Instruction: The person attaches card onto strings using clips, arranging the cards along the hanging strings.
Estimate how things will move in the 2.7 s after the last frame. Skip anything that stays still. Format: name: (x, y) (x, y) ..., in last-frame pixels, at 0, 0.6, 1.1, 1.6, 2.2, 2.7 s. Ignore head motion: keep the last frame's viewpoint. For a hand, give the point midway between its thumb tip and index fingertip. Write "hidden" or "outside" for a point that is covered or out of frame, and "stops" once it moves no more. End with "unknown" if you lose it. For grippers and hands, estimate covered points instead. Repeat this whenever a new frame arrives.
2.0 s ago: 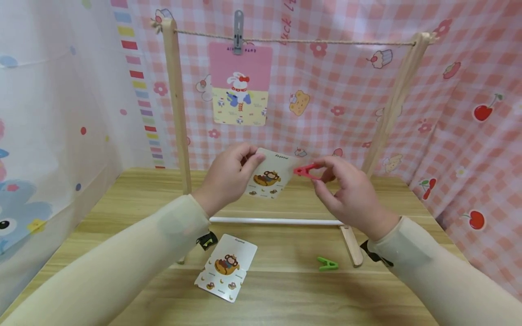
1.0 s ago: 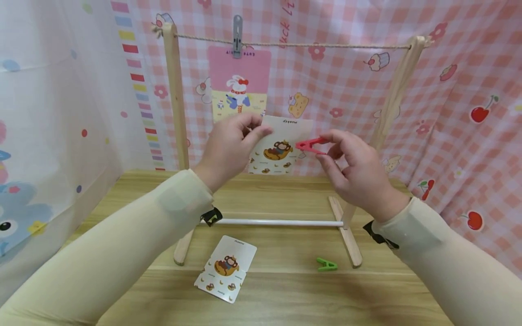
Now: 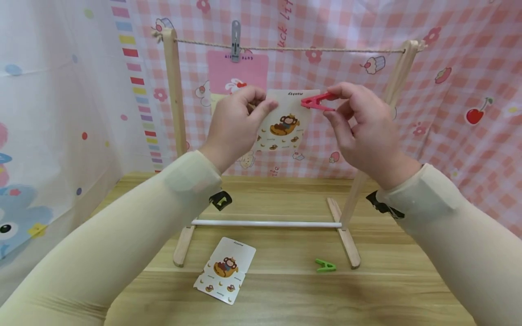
white monkey card: (285, 122) (287, 105) (289, 95) stops
red plastic clip: (316, 101) (321, 74) (321, 58) (318, 47) (312, 48) (310, 52)
left hand: (272, 109) (274, 92) (277, 82) (278, 76) stops
right hand: (321, 105) (328, 74) (326, 57) (319, 47) (313, 48) (310, 50)

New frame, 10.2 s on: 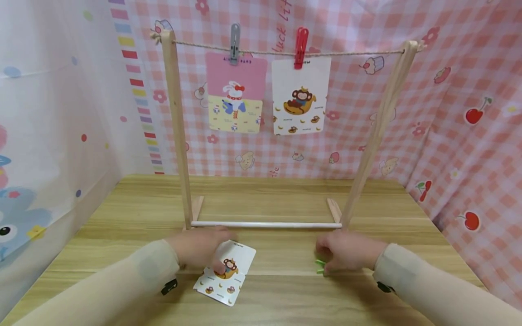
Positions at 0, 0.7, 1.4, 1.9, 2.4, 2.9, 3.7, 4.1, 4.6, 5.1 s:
white monkey card: (226, 273) (227, 273) (227, 273) (229, 273) (229, 272) (231, 272) (232, 273) (232, 273) (233, 271) (237, 268)
green plastic clip: (321, 266) (321, 261) (321, 261) (322, 260) (318, 257) (318, 257) (318, 259) (317, 259) (316, 257) (315, 254)
right hand: (318, 262) (320, 262) (320, 262) (319, 262) (310, 262) (310, 261) (310, 261) (311, 261) (308, 259) (308, 253)

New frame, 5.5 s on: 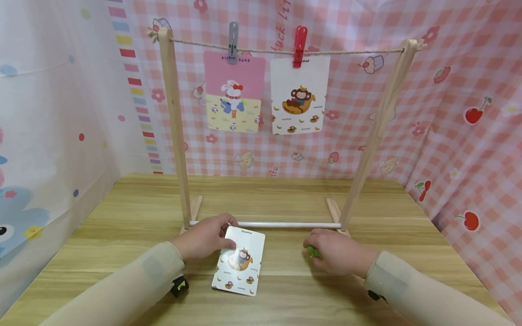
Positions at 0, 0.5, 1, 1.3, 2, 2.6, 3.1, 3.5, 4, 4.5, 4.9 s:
white monkey card: (240, 261) (243, 253) (248, 243) (250, 238) (251, 224) (255, 215) (256, 209) (260, 203) (265, 197) (269, 190) (274, 183)
green plastic clip: (314, 251) (310, 244) (306, 238) (304, 231) (301, 224) (300, 217) (300, 210) (301, 204) (304, 197) (306, 190) (310, 183)
left hand: (238, 233) (241, 222) (243, 220) (244, 220) (246, 213) (247, 207) (248, 202) (252, 197) (258, 191) (262, 185) (267, 179)
right hand: (306, 249) (305, 240) (301, 233) (301, 228) (301, 222) (300, 216) (302, 210) (305, 205) (307, 198) (310, 192) (314, 185)

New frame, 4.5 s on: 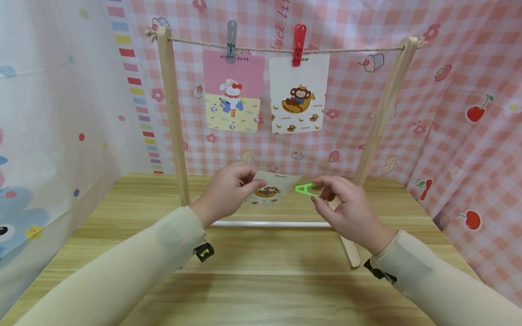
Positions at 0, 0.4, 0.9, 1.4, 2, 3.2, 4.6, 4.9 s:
white monkey card: (269, 189) (273, 183) (283, 172) (292, 160) (309, 145) (333, 110) (345, 93) (347, 91)
green plastic clip: (306, 189) (310, 183) (316, 173) (324, 159) (342, 138) (374, 84) (379, 49) (378, 50)
left hand: (261, 185) (267, 179) (275, 169) (282, 157) (301, 140) (324, 106) (336, 90) (336, 90)
right hand: (310, 191) (314, 184) (319, 175) (328, 161) (345, 137) (381, 85) (380, 48) (379, 49)

